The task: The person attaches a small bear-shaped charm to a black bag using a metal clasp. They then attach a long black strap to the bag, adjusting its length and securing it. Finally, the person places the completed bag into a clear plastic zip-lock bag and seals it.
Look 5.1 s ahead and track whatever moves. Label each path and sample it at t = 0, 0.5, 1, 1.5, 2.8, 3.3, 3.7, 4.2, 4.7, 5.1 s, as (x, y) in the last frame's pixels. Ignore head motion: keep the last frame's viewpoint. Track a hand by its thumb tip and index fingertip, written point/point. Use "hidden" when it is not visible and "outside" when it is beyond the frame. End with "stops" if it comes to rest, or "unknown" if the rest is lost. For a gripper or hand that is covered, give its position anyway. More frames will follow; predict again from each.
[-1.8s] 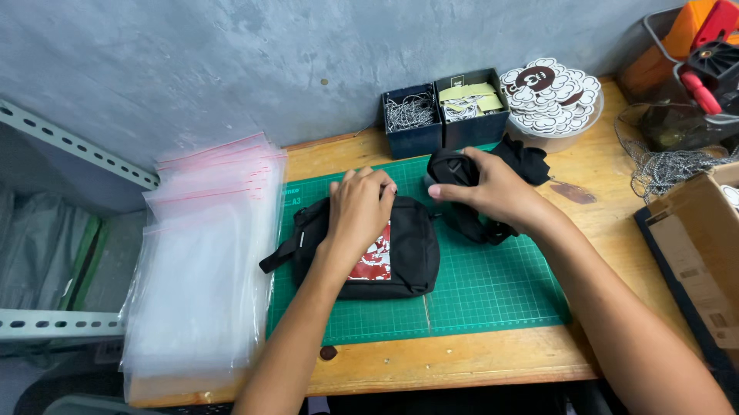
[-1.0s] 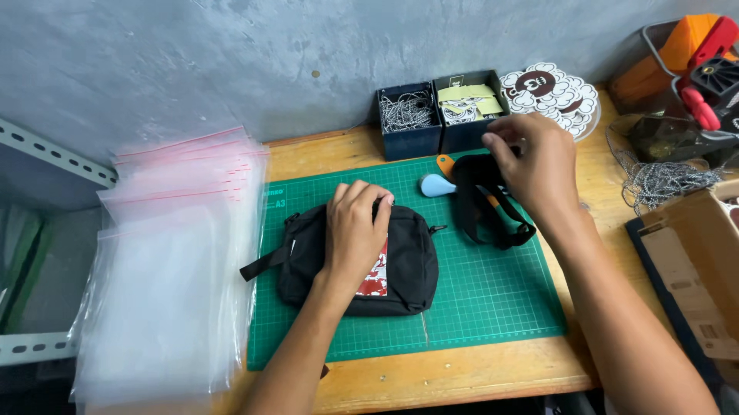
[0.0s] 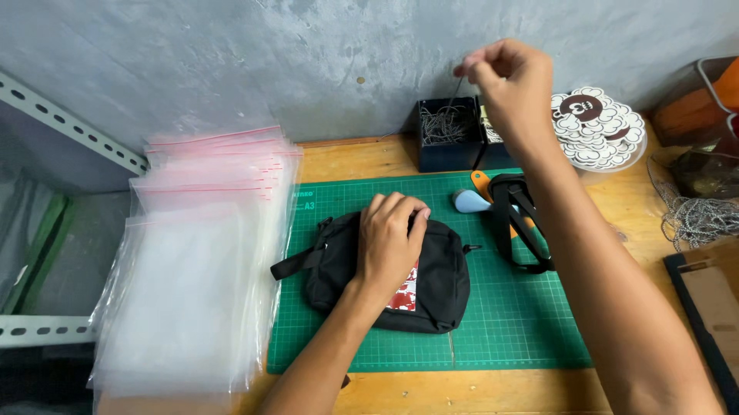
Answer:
thin tag cord with clasp: (456, 92) hidden hidden hidden (436, 225) (433, 222) (434, 224) (433, 222) (430, 216) (430, 214)
left hand: (426, 210)/(423, 215) (429, 213)/(426, 214) (427, 211)/(425, 213) (423, 216)/(426, 215) (425, 223)/(419, 222) (431, 233)/(432, 218) (431, 236)/(431, 218) (429, 232)/(431, 219) (430, 223)/(429, 209) (433, 222)/(431, 207)
right hand: (472, 61)/(468, 70) (446, 187)/(444, 169) (436, 221)/(441, 217) (436, 217)/(441, 217) (449, 216)/(442, 216) (445, 219)/(435, 216) (439, 220)/(434, 218) (439, 218)/(435, 216) (442, 216)/(437, 218) (437, 211)/(435, 215)

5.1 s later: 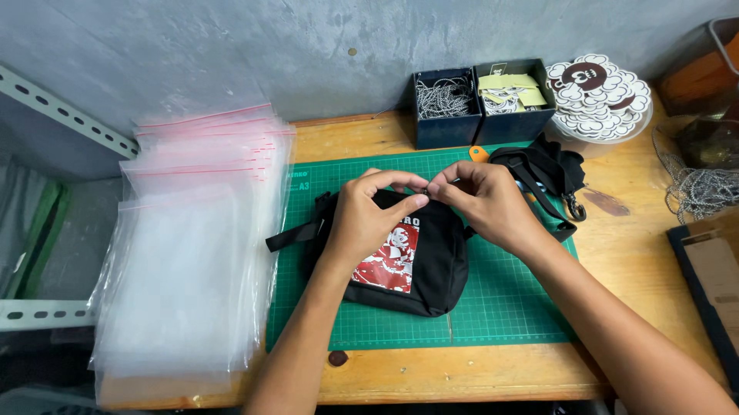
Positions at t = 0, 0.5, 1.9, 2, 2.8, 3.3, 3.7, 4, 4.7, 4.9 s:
thin tag cord with clasp: (425, 191) (424, 192) (423, 195) (426, 196) (440, 203) (446, 194) (442, 194) (452, 193) (460, 180) (466, 177)
left hand: (428, 199)/(425, 183) (429, 199)/(425, 181) (412, 192)/(421, 171) (411, 191)/(420, 169) (420, 187)/(427, 175) (430, 188)/(440, 181) (444, 190)/(442, 173) (453, 190)/(446, 174) (460, 186)/(451, 169) (462, 185)/(466, 171)
right hand: (433, 188)/(431, 192) (429, 188)/(429, 187) (435, 195)/(437, 194) (443, 193)/(444, 192) (473, 227)/(470, 212) (461, 195)/(459, 180) (447, 198)/(445, 191) (454, 193)/(458, 192) (456, 183)/(460, 185) (461, 179)/(466, 177)

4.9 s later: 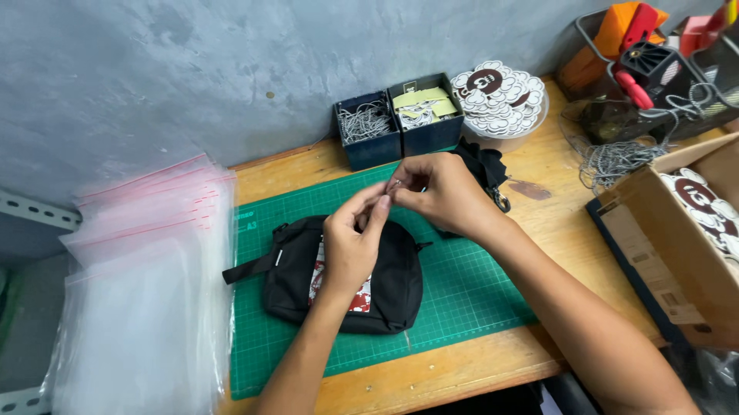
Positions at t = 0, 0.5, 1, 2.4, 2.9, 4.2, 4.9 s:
bear-shaped brown and white charm tag: hidden hidden (487, 86) (403, 196) (401, 197) (401, 199) (392, 219)
thin tag cord with clasp: (391, 190) (405, 198) (401, 200) (375, 209) (378, 204) (376, 207) (378, 211)
left hand: (387, 199)/(389, 186) (401, 205)/(404, 198) (397, 207)/(399, 199) (381, 209)/(384, 202) (376, 208)/(375, 196) (375, 212)/(370, 183) (376, 216)/(376, 190)
right hand: (388, 193)/(392, 191) (479, 95)/(495, 63) (491, 96)/(515, 51) (402, 197)/(393, 169) (398, 196)/(390, 168) (400, 201)/(397, 173) (387, 208)/(384, 202)

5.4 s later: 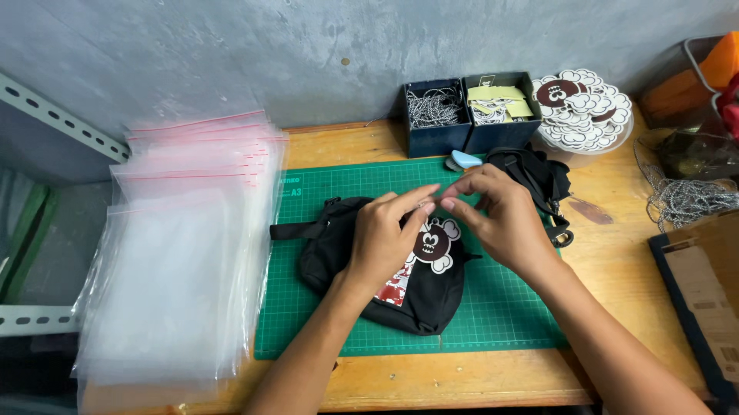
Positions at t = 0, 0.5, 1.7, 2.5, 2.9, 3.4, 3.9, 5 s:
left hand: (432, 205)/(441, 184) (430, 222)/(427, 165) (442, 210)/(444, 206) (440, 205)/(448, 183) (434, 205)/(444, 208) (434, 220)/(428, 221) (427, 217)/(427, 216) (427, 219)/(429, 213)
right hand: (445, 202)/(446, 193) (434, 212)/(433, 207) (451, 203)/(443, 198) (439, 195)/(443, 191) (445, 205)/(446, 202) (444, 212)/(445, 207) (438, 220)/(433, 207) (436, 219)/(439, 213)

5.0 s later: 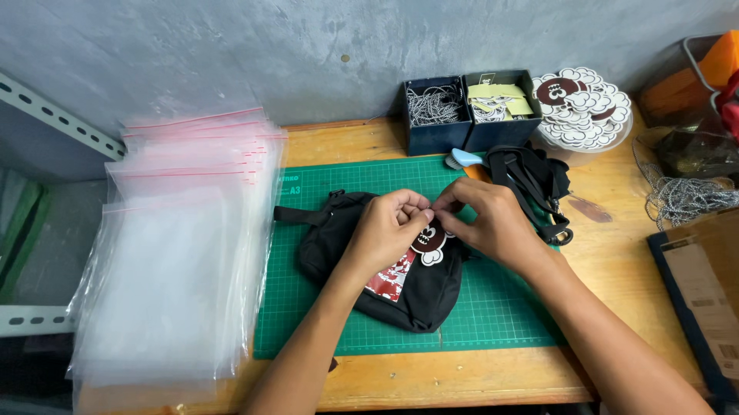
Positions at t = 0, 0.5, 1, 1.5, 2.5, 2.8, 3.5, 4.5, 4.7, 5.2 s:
black pouch bag with red print: (381, 262) (381, 262) (381, 262) (381, 262) (381, 262) (381, 262) (382, 261) (399, 255) stops
long black strap with clips: (528, 188) (528, 188) (528, 188) (528, 188) (528, 188) (528, 188) (528, 188) (528, 188) (534, 183) (603, 141)
thin tag cord with clasp: (432, 211) (434, 208) (435, 207) (434, 208) (432, 205) (427, 209) hidden (461, 216) stops
left hand: (427, 216)/(429, 211) (426, 215)/(428, 210) (426, 215)/(430, 206) (426, 216)/(428, 207) (430, 209)/(432, 198) (420, 205)/(418, 207) (384, 217)/(395, 200) (402, 207)/(422, 202) (407, 210)/(411, 219) (425, 220)/(402, 230)
right hand: (437, 216)/(440, 210) (440, 211)/(441, 206) (438, 210)/(441, 206) (436, 210)/(440, 205) (435, 214)/(437, 210) (436, 215)/(436, 209) (453, 207)/(449, 186) (512, 194)/(539, 207) (512, 221)/(526, 211) (620, 144)/(604, 163)

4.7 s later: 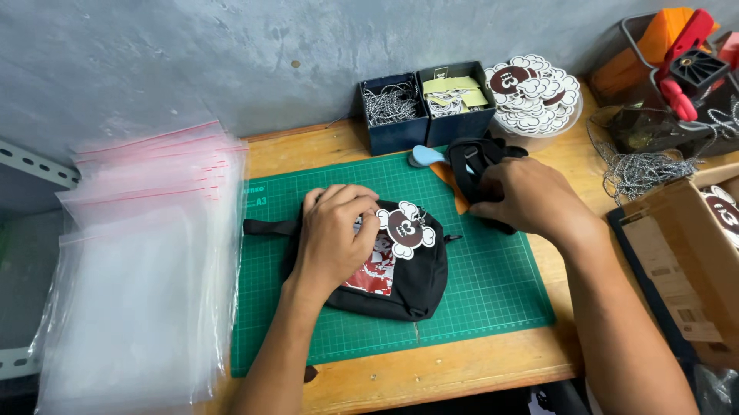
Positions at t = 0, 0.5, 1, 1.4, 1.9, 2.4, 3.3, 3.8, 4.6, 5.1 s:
long black strap with clips: (479, 175) (524, 131) (452, 135) (432, 136) (424, 165) (419, 161) (447, 117) (446, 150) (423, 185) (433, 209)
left hand: (370, 211)/(376, 220) (389, 219)/(369, 232) (420, 228)/(433, 202) (393, 201)/(386, 167) (380, 194)/(392, 202) (306, 174)/(336, 189) (193, 172)/(226, 156) (316, 179)/(308, 209) (400, 212)/(380, 184) (413, 222)/(400, 195)
right hand: (477, 212)/(490, 200) (564, 128)/(553, 148) (507, 150)/(497, 153) (458, 158)/(451, 146) (439, 153)/(467, 159) (450, 168)/(437, 140) (508, 117)/(502, 128) (508, 129)/(500, 157) (433, 195)/(434, 173) (418, 225)/(430, 205)

